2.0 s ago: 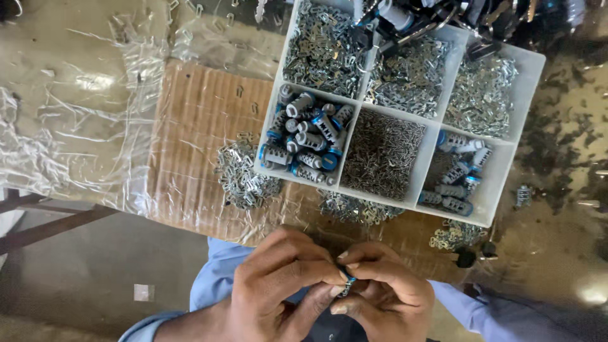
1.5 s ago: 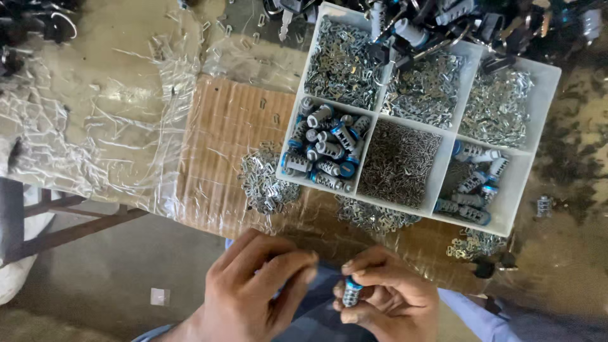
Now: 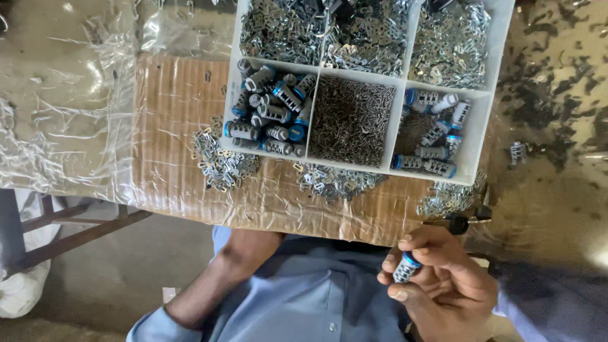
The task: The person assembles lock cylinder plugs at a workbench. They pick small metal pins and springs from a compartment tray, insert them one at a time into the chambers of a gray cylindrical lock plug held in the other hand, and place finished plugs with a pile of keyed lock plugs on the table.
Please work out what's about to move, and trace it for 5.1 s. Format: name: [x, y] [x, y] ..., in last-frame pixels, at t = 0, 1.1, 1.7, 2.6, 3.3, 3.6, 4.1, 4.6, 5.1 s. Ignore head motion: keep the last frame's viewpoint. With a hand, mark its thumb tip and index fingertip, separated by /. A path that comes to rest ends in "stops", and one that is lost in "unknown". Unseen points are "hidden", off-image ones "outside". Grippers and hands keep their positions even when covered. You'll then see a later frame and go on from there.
gray lock plug with blue cap: [406, 268] [360, 267] [360, 262] [399, 292] [364, 293] [395, 289] [410, 282] [407, 277] [364, 283]
left hand: [289, 220]/[294, 201] [302, 292]/[313, 288] [341, 282]/[356, 270] [346, 278]/[369, 256] [337, 312]/[343, 302] unknown
right hand: [392, 285]/[419, 252] [349, 284]/[366, 250] [355, 289]/[365, 260] [386, 305]/[409, 278] [364, 310]/[374, 282] [400, 306]/[403, 268] [411, 304]/[420, 269] [397, 296]/[417, 259] [355, 299]/[374, 260]

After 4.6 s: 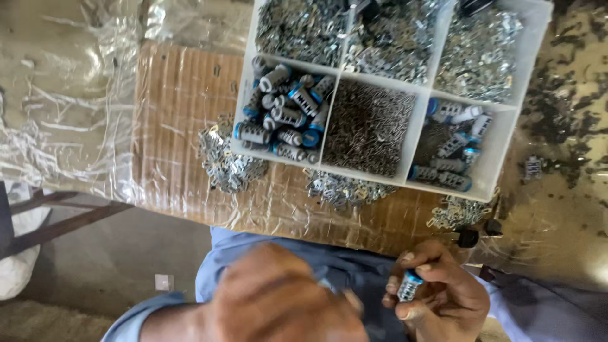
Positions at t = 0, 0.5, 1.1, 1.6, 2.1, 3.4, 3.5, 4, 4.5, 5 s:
gray lock plug with blue cap: [409, 286] [367, 290] [376, 283] [361, 295] [413, 304] [425, 303] [426, 299] [380, 278] [380, 276] [375, 301]
left hand: [345, 327]/[352, 297] [304, 250]/[303, 249] [365, 283]/[376, 277] [357, 312]/[368, 295] [369, 267]/[393, 251] [379, 258]/[404, 225] [380, 261]/[403, 233] [343, 273]/[349, 267] [372, 280]/[377, 274] [375, 311]/[379, 280]
right hand: [398, 304]/[421, 269] [357, 306]/[378, 268] [371, 301]/[384, 269] [364, 314]/[372, 291] [400, 314]/[421, 288] [414, 321]/[439, 290] [416, 321]/[439, 289] [373, 297]/[395, 264] [374, 293]/[390, 264] [386, 310]/[395, 288]

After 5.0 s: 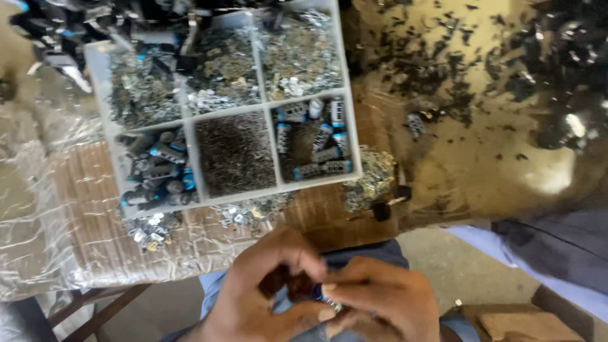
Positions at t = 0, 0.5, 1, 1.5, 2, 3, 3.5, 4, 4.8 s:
gray lock plug with blue cap: [328, 298] [446, 241] [305, 304] hidden hidden hidden hidden hidden hidden
gray lock plug with blue cap: [321, 138] [321, 138] [321, 138] [321, 138] [317, 127] [306, 100] [277, 124] [279, 131] [273, 147]
pair of black-headed keys on a ring: [391, 202] [361, 255] [237, 311] hidden hidden hidden hidden hidden hidden
left hand: [332, 308]/[328, 276] [343, 263]/[332, 223] [284, 306]/[266, 293] outside [338, 239]/[334, 223] [314, 296]/[302, 282] [251, 161]/[247, 149] [256, 159]/[240, 145] [252, 157]/[233, 148]
right hand: [345, 303]/[340, 280] [439, 252]/[451, 234] [324, 300]/[318, 289] [295, 304]/[289, 267] [348, 150]/[322, 129] [314, 107]/[291, 84] [279, 150]/[277, 101] [284, 149]/[279, 110] [286, 162]/[278, 138]

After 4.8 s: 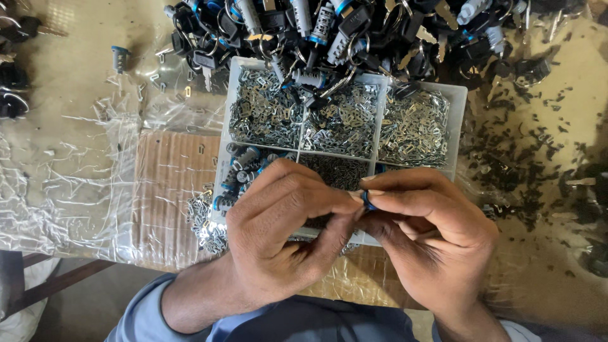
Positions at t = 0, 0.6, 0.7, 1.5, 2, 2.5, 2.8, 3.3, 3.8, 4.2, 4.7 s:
gray lock plug with blue cap: [364, 199] [382, 187] [377, 192] [379, 195] [370, 201] [389, 188] [376, 200] [371, 207] [385, 192] stops
left hand: [355, 210]/[348, 200] [351, 196]/[343, 191] [348, 200]/[342, 192] [347, 201]/[342, 192] [355, 210]/[344, 205] [355, 203]/[345, 192] [355, 207]/[357, 193] [360, 218]/[351, 205] [348, 199]/[336, 191] [347, 207]/[348, 193] [349, 202]/[344, 191]
right hand: [369, 216]/[376, 196] [375, 208]/[394, 169] [373, 208]/[391, 172] [377, 213]/[394, 179] [370, 218]/[383, 198] [381, 208]/[401, 177] [376, 214]/[391, 186] [371, 217]/[385, 203] [378, 212]/[399, 183] [378, 210]/[398, 175] [378, 212]/[399, 183]

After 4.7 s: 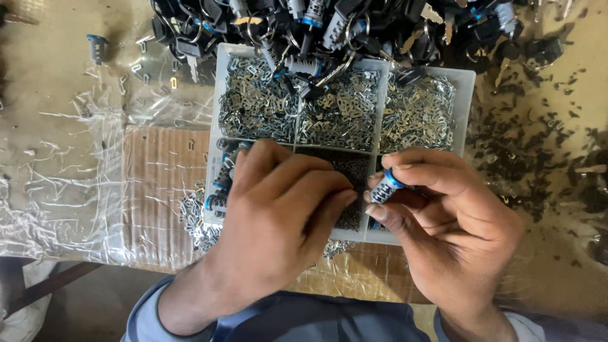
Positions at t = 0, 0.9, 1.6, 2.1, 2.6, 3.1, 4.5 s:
gray lock plug with blue cap: [385, 187] [369, 203] [366, 201] [393, 178] [381, 189] [366, 200] [366, 198]
left hand: [348, 197]/[344, 185] [360, 221]/[341, 203] [363, 220]/[339, 200] [353, 197]/[348, 180] [348, 207]/[354, 192] [353, 213]/[346, 200] [361, 213]/[346, 195]
right hand: [379, 207]/[401, 176] [373, 217]/[383, 194] [370, 218]/[380, 197] [385, 197]/[407, 161] [383, 202]/[396, 174] [372, 210]/[380, 190] [373, 209]/[383, 189]

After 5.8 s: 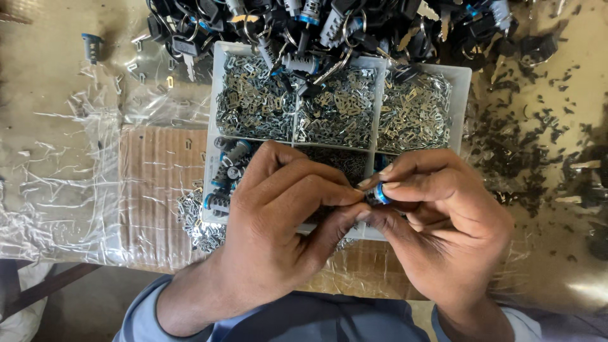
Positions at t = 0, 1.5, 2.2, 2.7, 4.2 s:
gray lock plug with blue cap: [376, 195] [368, 193] [453, 256] [396, 311] [491, 244]
left hand: [361, 211]/[347, 195] [350, 203]/[339, 184] [337, 235]/[358, 216] [581, 154]/[592, 144] [337, 292]/[354, 281]
right hand: [375, 206]/[393, 190] [372, 202]/[383, 175] [439, 273]/[470, 242] [389, 325]/[406, 304] [473, 260]/[513, 245]

